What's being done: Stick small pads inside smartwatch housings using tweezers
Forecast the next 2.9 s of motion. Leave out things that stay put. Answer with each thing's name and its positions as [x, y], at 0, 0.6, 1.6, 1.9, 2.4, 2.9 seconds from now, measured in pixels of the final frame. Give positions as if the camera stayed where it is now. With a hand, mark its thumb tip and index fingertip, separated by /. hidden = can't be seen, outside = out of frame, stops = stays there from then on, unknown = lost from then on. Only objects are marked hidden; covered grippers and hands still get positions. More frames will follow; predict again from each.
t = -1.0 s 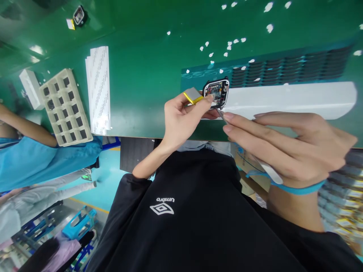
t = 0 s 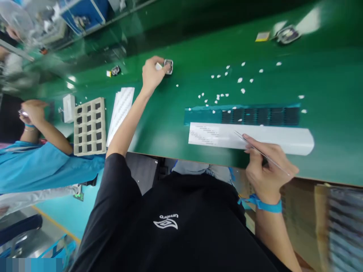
smartwatch housing with yellow-edged battery: [168, 66] [154, 68] stops
smartwatch housing with yellow-edged battery: [287, 35] [299, 18] hidden hidden hidden hidden
left hand: [168, 66]/[167, 61] [279, 31]/[279, 25] outside unknown
right hand: [249, 146]/[248, 137] [236, 146]/[244, 134] [293, 76]/[328, 30] unknown

